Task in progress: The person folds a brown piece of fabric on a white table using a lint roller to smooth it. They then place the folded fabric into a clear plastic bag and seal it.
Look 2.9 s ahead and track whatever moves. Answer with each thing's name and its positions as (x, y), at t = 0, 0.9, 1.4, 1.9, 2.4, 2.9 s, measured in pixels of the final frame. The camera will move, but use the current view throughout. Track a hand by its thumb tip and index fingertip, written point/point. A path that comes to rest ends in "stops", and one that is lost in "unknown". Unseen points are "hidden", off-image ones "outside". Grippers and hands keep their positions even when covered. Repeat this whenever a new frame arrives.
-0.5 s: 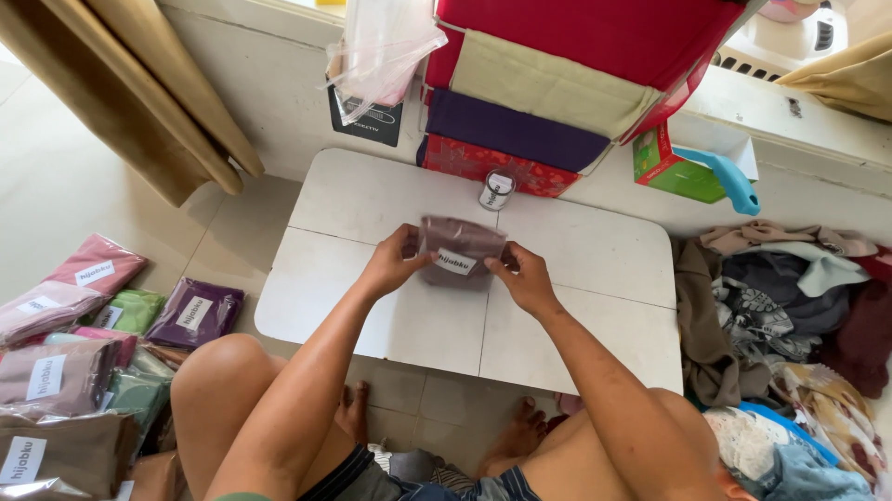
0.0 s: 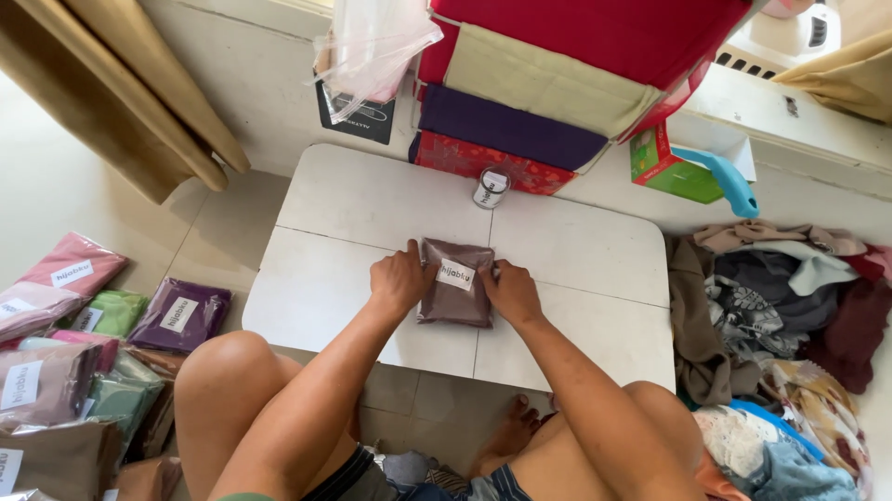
brown folded fabric in clear labeled plastic bag: (456, 283) (450, 276) (450, 276) (450, 274) (452, 277) (465, 263)
left hand: (433, 270)/(409, 249) (447, 281)/(449, 240) (447, 281)/(448, 242) (446, 280)/(448, 241) (448, 284)/(447, 243) (450, 255)/(422, 231)
right hand: (483, 270)/(493, 270) (456, 271)/(461, 238) (455, 270)/(460, 239) (454, 270)/(460, 239) (455, 274)/(461, 243) (484, 253)/(507, 234)

